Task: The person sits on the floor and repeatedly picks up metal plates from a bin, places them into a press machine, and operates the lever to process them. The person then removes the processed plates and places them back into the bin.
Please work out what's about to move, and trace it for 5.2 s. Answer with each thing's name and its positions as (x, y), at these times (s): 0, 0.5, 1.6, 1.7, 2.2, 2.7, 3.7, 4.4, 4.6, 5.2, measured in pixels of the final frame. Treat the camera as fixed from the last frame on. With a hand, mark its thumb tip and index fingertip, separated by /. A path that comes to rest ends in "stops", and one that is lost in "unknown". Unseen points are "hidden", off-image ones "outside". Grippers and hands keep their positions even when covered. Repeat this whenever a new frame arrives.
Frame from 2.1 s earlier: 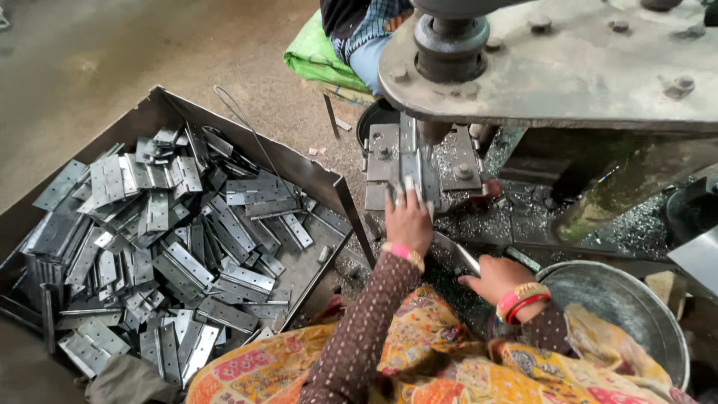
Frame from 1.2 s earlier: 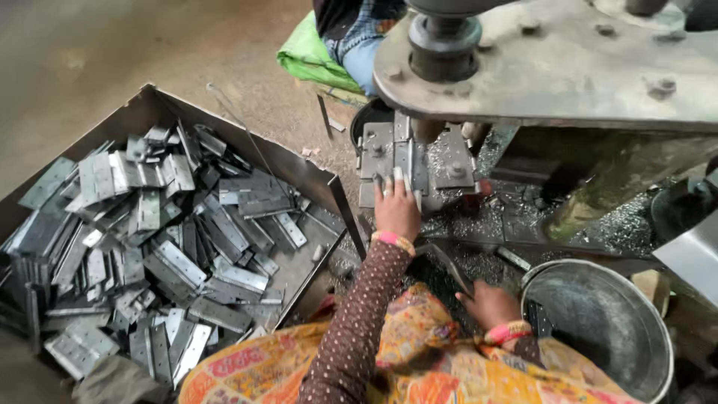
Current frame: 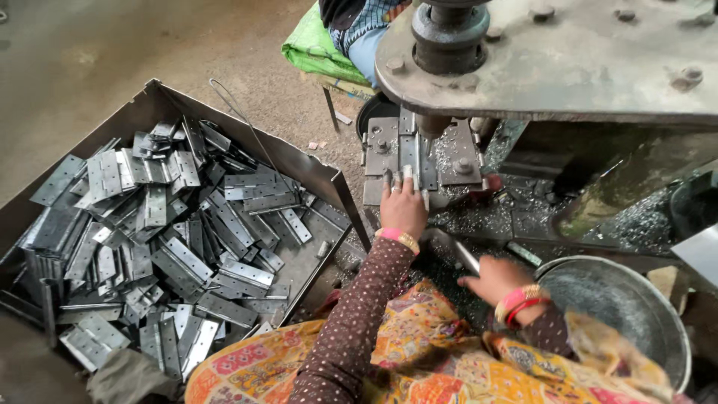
steel hinge plate: (417, 163) (419, 163) (419, 160) (420, 155) (421, 154) (420, 147) (418, 145) (414, 147) (424, 187) (392, 181)
left hand: (424, 194)/(414, 192) (430, 204)/(420, 206) (419, 187)/(414, 196) (417, 184)/(415, 190) (420, 196)/(412, 200) (417, 182)/(415, 191) (416, 191)/(413, 194) (410, 183)/(405, 187) (426, 232)/(425, 211) (418, 191)/(417, 175)
right hand: (461, 284)/(483, 276) (461, 278)/(486, 271) (463, 271)/(489, 265) (463, 268)/(488, 261) (464, 271)/(488, 264) (465, 274)/(489, 268) (464, 287)/(485, 284) (460, 272)/(485, 268) (459, 253)/(488, 232) (459, 255)/(486, 233)

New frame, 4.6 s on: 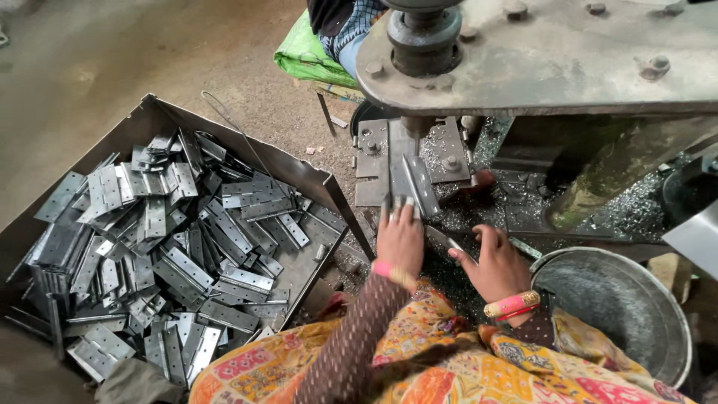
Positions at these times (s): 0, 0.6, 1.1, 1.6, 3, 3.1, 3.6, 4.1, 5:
bent metal press lever: (448, 241) (449, 240) (448, 244) (452, 254) (452, 261) (458, 262) (455, 246) (458, 247) (456, 252)
steel hinge plate: (417, 186) (388, 180) (413, 180) (410, 174) (403, 138) (404, 138) (409, 133) stops
steel hinge plate: (289, 231) (289, 231) (289, 231) (289, 231) (289, 231) (289, 231) (292, 225) (297, 220) (419, 197)
left hand: (419, 230)/(417, 210) (410, 190)/(409, 174) (407, 204)/(404, 203) (404, 203)/(402, 201) (407, 169)/(404, 174) (408, 184)/(406, 185) (301, 229)/(281, 226) (294, 232)/(289, 227) (425, 220)/(411, 194)
right hand: (450, 250)/(479, 229) (451, 252)/(477, 230) (454, 277)/(474, 262) (460, 284)/(478, 275) (462, 291)/(483, 291) (468, 292)/(489, 297) (478, 288)/(503, 288) (472, 284)/(496, 283) (463, 287)/(484, 278)

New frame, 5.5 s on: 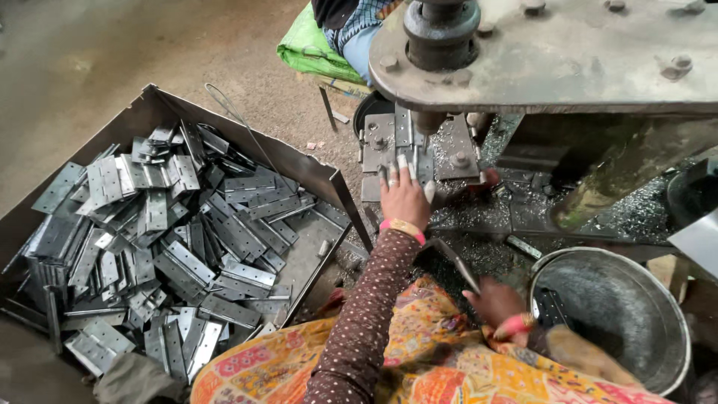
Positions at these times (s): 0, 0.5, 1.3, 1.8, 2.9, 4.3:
bent metal press lever: (454, 258) (462, 248) (457, 260) (455, 264) (455, 266) (453, 244)
steel hinge plate: (415, 171) (418, 165) (417, 161) (416, 153) (417, 147) (421, 187)
left hand: (421, 186)/(410, 178) (423, 190)/(415, 192) (421, 190)/(414, 189) (425, 182)/(416, 179) (415, 177)/(410, 178) (423, 213)/(412, 203)
right hand: (465, 292)/(484, 290) (468, 279)/(488, 277) (468, 290)/(489, 296) (466, 294)/(487, 294) (466, 297)/(485, 299) (459, 278)/(480, 267)

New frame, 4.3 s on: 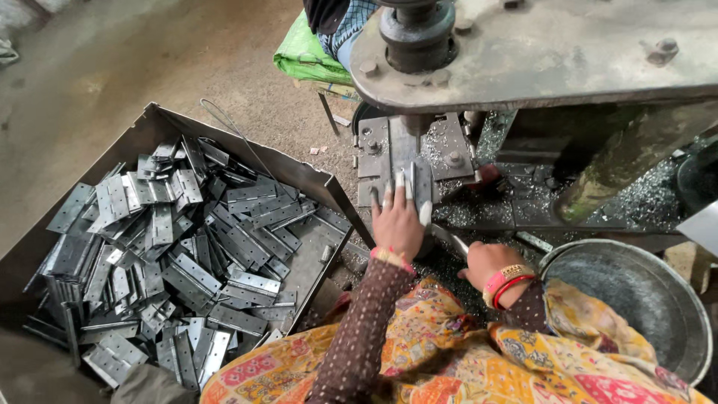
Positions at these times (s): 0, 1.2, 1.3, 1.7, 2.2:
bent metal press lever: (452, 239) (458, 242) (456, 252) (458, 246) (458, 252)
steel hinge plate: (413, 185) (409, 165) stops
left hand: (418, 210)/(407, 202) (409, 196)/(406, 192) (412, 183)/(405, 177) (411, 188)/(403, 184) (409, 198)/(407, 191)

